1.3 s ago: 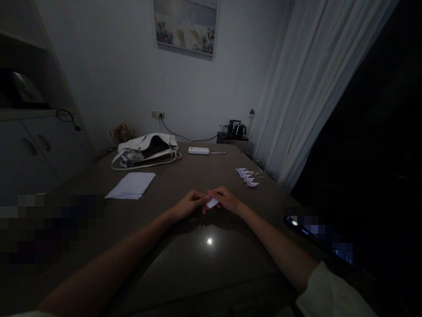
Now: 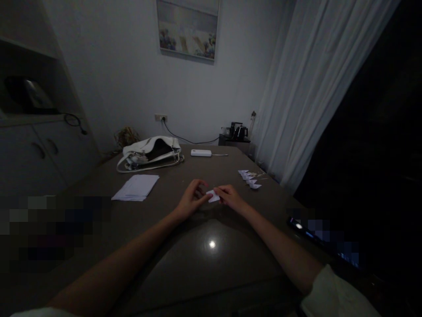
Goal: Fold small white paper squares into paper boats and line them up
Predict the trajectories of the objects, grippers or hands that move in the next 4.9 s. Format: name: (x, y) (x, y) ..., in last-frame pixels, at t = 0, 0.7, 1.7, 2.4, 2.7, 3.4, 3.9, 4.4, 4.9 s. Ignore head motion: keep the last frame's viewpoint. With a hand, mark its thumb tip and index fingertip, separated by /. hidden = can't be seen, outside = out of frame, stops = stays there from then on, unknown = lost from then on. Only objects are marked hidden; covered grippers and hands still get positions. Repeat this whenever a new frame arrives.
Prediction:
left hand: (212, 195)/(208, 187) (213, 199)/(212, 195) (209, 192)/(207, 191) (210, 194)/(210, 187) (210, 194)/(211, 189) (211, 197)/(211, 193) (211, 195)/(210, 195) (208, 192)/(206, 192) (208, 192)/(207, 193)
right hand: (214, 189)/(216, 199) (214, 191)/(214, 190) (214, 192)/(213, 189) (212, 193)/(214, 194) (212, 194)/(214, 193) (211, 195)/(215, 193) (211, 197)/(213, 194) (214, 191)/(213, 192) (214, 190)/(215, 193)

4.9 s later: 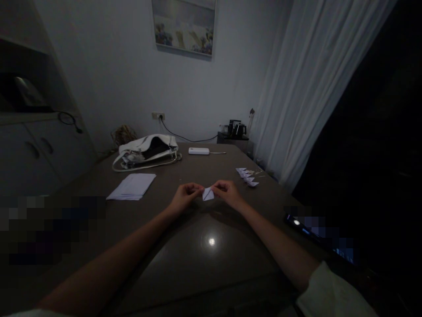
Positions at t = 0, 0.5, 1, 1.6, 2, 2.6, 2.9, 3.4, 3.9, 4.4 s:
right hand: (211, 188)/(212, 191) (212, 187)/(212, 191) (213, 188)/(212, 188) (212, 187)/(213, 188) (210, 188)/(211, 190) (209, 191)/(212, 198) (209, 190)/(212, 198) (207, 197)/(209, 202) (210, 188)/(212, 194) (210, 189)/(212, 195)

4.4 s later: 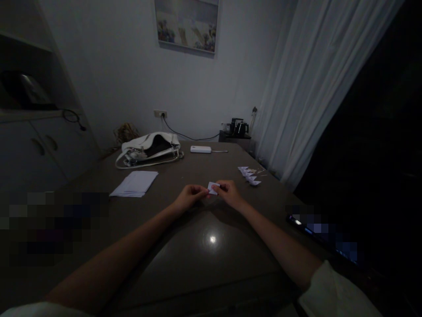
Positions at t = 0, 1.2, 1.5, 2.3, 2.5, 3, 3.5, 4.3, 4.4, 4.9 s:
left hand: (209, 191)/(209, 197) (212, 192)/(207, 197) (211, 193)/(206, 198) (210, 194)/(212, 182) (209, 195)/(213, 182) (210, 194)/(213, 186) (208, 192)/(210, 198) (207, 191)/(210, 192) (207, 192)/(210, 191) (209, 191)/(209, 198)
right hand: (212, 187)/(213, 193) (211, 186)/(215, 193) (211, 188)/(210, 187) (212, 187)/(213, 184) (212, 187)/(213, 183) (211, 191)/(209, 185) (210, 190)/(209, 189) (210, 190)/(208, 187) (211, 190)/(209, 188) (209, 194)/(209, 192)

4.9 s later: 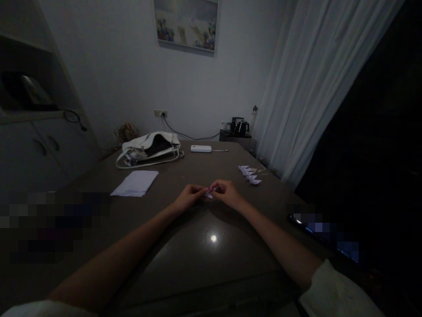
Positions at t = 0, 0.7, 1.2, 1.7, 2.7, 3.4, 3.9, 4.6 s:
right hand: (210, 193)/(210, 191) (209, 193)/(211, 192) (211, 189)/(208, 186) (210, 187)/(208, 188) (210, 188)/(208, 191) (210, 188)/(210, 192) (213, 186)/(214, 189) (216, 182)/(216, 185)

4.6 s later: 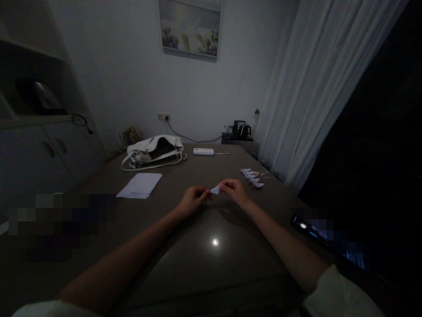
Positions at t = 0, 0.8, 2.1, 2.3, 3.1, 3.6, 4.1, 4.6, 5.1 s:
left hand: (210, 191)/(211, 199) (211, 191)/(211, 201) (214, 192)/(211, 206) (214, 192)/(211, 206) (212, 190)/(211, 198) (211, 190)/(208, 194) (209, 192)/(204, 195) (213, 193)/(215, 188) (213, 194)/(215, 188)
right hand: (219, 185)/(219, 188) (213, 192)/(213, 196) (213, 196)/(215, 202) (212, 196)/(214, 201) (215, 193)/(217, 198) (214, 195)/(215, 197) (213, 196)/(215, 198) (215, 190)/(216, 195) (215, 190)/(214, 190)

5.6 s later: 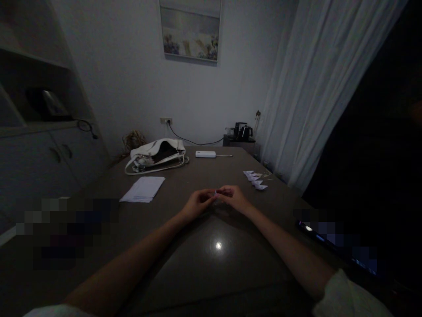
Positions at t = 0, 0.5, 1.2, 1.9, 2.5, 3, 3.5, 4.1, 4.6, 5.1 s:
left hand: (217, 198)/(218, 193) (216, 197)/(217, 192) (215, 196)/(218, 193) (215, 200)/(219, 197) (217, 198)/(215, 198) (213, 194)/(212, 195) (216, 197)/(214, 200) (217, 199)/(214, 201) (216, 195)/(213, 198) (215, 195)/(215, 202)
right hand: (216, 196)/(215, 194) (216, 195)/(215, 192) (217, 196)/(215, 190) (216, 201)/(215, 194) (215, 205)/(213, 192) (213, 201)/(216, 205) (213, 202)/(216, 206) (213, 205)/(216, 215) (213, 201)/(217, 211) (215, 195)/(217, 204)

